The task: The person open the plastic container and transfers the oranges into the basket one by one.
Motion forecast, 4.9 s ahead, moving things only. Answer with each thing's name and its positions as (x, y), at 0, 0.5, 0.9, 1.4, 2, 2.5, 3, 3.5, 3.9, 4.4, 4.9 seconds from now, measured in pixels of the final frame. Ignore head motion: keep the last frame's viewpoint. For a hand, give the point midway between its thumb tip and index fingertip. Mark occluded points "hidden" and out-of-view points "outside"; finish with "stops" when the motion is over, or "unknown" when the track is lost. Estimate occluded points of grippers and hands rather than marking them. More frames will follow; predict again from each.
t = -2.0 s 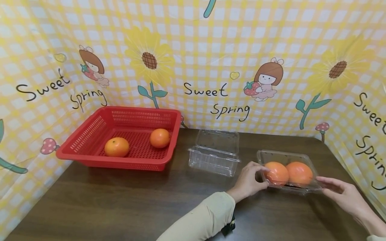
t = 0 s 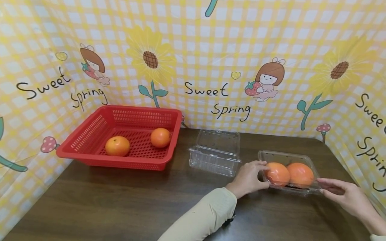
right hand: (309, 184) (310, 184) (310, 185) (311, 185) (311, 184) (310, 186) (310, 185) (311, 181) (308, 184) (313, 184) (320, 179)

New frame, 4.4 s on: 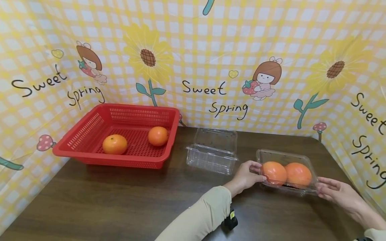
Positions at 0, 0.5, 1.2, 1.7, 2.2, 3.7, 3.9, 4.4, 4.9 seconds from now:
clear plastic clamshell container: (286, 173) (291, 169) (277, 147) (247, 134) (229, 135) (214, 160) (212, 164) (211, 173) (213, 175)
orange: (274, 173) (278, 170) (263, 145) (234, 133) (216, 133) (201, 158) (199, 162) (198, 170) (200, 174)
left hand: (256, 172) (260, 168) (244, 141) (215, 129) (197, 129) (181, 156) (179, 160) (178, 167) (180, 173)
right hand: (309, 182) (316, 177) (302, 154) (268, 140) (250, 140) (237, 164) (235, 169) (232, 179) (234, 180)

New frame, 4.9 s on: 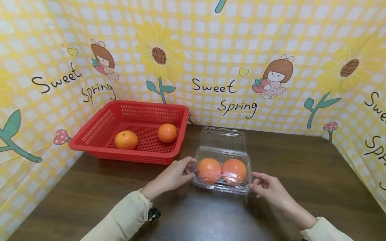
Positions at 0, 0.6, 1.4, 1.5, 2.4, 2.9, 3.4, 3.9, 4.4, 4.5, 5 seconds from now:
left hand: (189, 169) (191, 169) (193, 174) (193, 174) (192, 173) (194, 173) (193, 173) (192, 175) (191, 179) stops
right hand: (243, 178) (242, 178) (238, 185) (238, 185) (238, 183) (240, 182) (239, 183) (242, 185) stops

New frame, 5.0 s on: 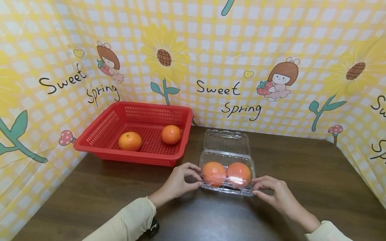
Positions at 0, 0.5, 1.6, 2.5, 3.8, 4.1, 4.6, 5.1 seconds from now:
clear plastic clamshell container: (227, 174) (227, 174) (228, 173) (228, 173) (227, 168) stops
left hand: (195, 182) (195, 181) (196, 179) (197, 172) (200, 133) (199, 128) (200, 124) (199, 123)
right hand: (246, 191) (245, 190) (246, 189) (250, 182) (253, 140) (252, 134) (251, 129) (250, 127)

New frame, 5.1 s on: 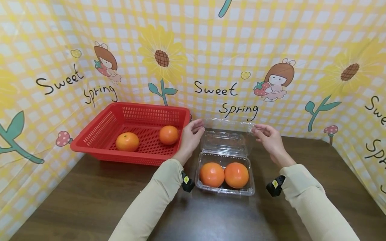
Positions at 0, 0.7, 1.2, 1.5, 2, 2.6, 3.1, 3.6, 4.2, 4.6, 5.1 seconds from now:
left hand: (197, 124) (197, 125) (198, 128) (198, 131) (198, 133) (199, 132) (199, 132) (203, 140) (205, 148) (204, 153) (204, 158)
right hand: (247, 127) (246, 129) (245, 132) (243, 137) (244, 139) (244, 139) (243, 141) (242, 154) (241, 167) (239, 173) (239, 176)

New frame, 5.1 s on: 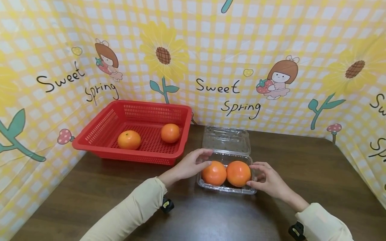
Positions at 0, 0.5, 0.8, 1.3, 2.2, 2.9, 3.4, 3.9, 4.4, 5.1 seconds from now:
orange: (214, 173) (214, 173) (214, 173) (214, 173) (214, 174) (214, 174) (214, 173) (215, 173) (214, 171) (215, 165)
left hand: (206, 157) (205, 159) (205, 161) (208, 165) (210, 168) (209, 169) (209, 169) (209, 169) (210, 165) (210, 158)

